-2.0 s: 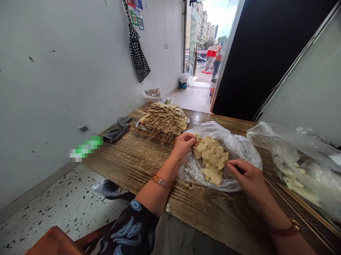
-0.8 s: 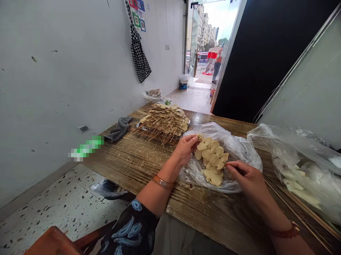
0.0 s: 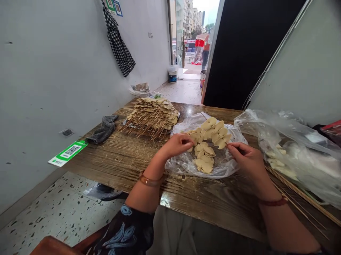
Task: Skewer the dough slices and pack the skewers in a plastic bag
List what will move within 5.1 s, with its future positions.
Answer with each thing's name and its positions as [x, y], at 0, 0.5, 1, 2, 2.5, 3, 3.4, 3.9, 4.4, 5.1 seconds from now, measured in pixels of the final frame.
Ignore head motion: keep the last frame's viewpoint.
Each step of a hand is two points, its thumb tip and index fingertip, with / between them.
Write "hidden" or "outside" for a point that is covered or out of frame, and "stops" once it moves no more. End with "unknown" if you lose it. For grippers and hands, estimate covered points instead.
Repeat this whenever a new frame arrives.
bamboo skewer loaded with dough slices: [216, 132] [217, 132] [217, 132] [215, 135] [205, 143] stops
round pale dough slice: hidden hidden [201, 149] [191, 133] [183, 127] stops
left hand: [193, 144]/[197, 147] [202, 154]/[203, 155] [205, 147]/[206, 145] [191, 133]/[189, 129] [181, 127]/[179, 126] [182, 128]/[177, 127] [183, 128]/[179, 128] stops
right hand: [229, 147]/[226, 146] [228, 146]/[225, 146] [229, 146]/[225, 146] [227, 149]/[224, 148] [220, 155]/[217, 156] stops

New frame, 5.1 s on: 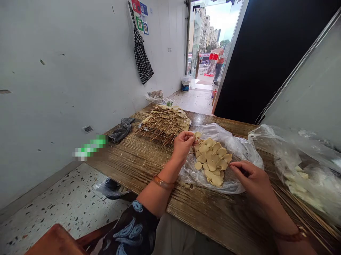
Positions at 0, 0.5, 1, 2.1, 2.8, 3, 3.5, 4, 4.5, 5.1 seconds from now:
bamboo skewer loaded with dough slices: [216, 152] [215, 152] [214, 152] [212, 154] [233, 138] [234, 138] [238, 138] [208, 140] [206, 146] [204, 144]
round pale dough slice: [197, 135] [199, 136] [200, 138] [202, 144] [229, 124] [232, 122] [248, 124] [222, 132] [220, 146] hidden
left hand: [198, 136]/[193, 136] [199, 138]/[195, 138] [200, 135]/[201, 136] [203, 139]/[202, 143] [199, 134]/[199, 136] [217, 150]/[215, 153] [247, 177]/[239, 180] [198, 156]/[192, 161] [199, 156]/[197, 157] [220, 173]/[217, 163]
right hand: [232, 167]/[228, 167] [230, 167]/[227, 167] [229, 168]/[225, 167] [227, 168]/[223, 168] [242, 159]/[240, 159] [241, 159]/[239, 158] [238, 162]/[235, 160] [252, 157]/[243, 156] stops

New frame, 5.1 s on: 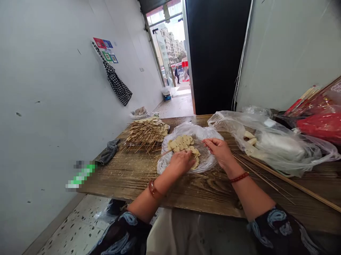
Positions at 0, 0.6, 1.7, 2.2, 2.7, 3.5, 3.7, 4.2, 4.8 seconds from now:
left hand: [194, 161]/[192, 154] [196, 157]/[198, 154] [190, 148]/[191, 149] [194, 149]/[195, 150] unknown
right hand: [205, 140]/[202, 142] [205, 141]/[204, 143] [205, 143]/[202, 144] [205, 143]/[202, 144] [206, 142]/[204, 143] [218, 134]/[216, 134] [219, 135]/[218, 134] [236, 139]/[236, 138] [240, 159]/[242, 158]

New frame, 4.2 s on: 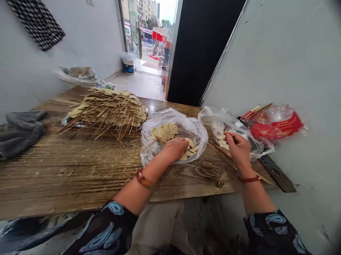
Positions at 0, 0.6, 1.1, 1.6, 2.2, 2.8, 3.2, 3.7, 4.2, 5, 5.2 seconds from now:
large oval dough slice: [189, 142] [182, 136] [180, 134] [181, 135] [184, 137] [180, 132] [176, 130] [180, 130] stops
thin bamboo skewer: hidden [215, 148] [216, 148] [219, 148] [218, 163] [199, 170] [197, 157] [200, 156] [197, 157] stops
left hand: [185, 147]/[187, 149] [183, 138]/[183, 137] [182, 137]/[181, 135] [182, 137]/[182, 135] [183, 138]/[183, 136] [181, 134]/[179, 131] [177, 130]/[176, 128] [181, 130]/[177, 129] [181, 130]/[177, 128] [183, 133]/[182, 132] [184, 131]/[180, 131]
right hand: [228, 134]/[224, 133] [216, 150]/[217, 149] [216, 149]/[217, 147] [223, 147]/[221, 146] [214, 159]/[210, 160] [189, 153]/[186, 151] [186, 143]/[183, 142] [188, 146]/[183, 142] stops

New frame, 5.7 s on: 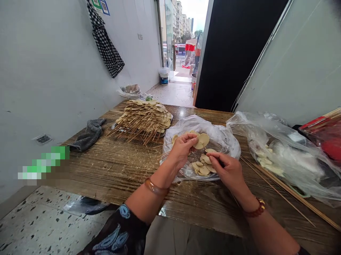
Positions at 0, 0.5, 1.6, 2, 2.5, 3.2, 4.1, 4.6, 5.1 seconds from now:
large oval dough slice: [202, 140] [204, 143] [209, 148] [200, 140] [211, 150] [227, 138] [221, 140] [222, 140] [215, 144]
thin bamboo skewer: [222, 176] [221, 176] [224, 176] [221, 177] [224, 176] [234, 157] [229, 160] [229, 159] [224, 162]
oval pale dough slice: hidden hidden hidden hidden hidden hidden hidden [200, 149] [196, 139]
left hand: [201, 139]/[198, 139] [204, 142]/[199, 141] [210, 149]/[206, 148] [203, 139]/[202, 144] [212, 147]/[209, 152] [211, 158]/[218, 155] [207, 153]/[212, 154] [201, 150]/[205, 147] [197, 139]/[195, 139]
right hand: [211, 158]/[206, 157] [211, 158]/[206, 157] [213, 156]/[210, 158] [209, 158]/[206, 158] [212, 156]/[209, 158] [229, 144]/[225, 147] [224, 147]/[221, 149] [225, 147]/[222, 149] [219, 152]/[216, 154]

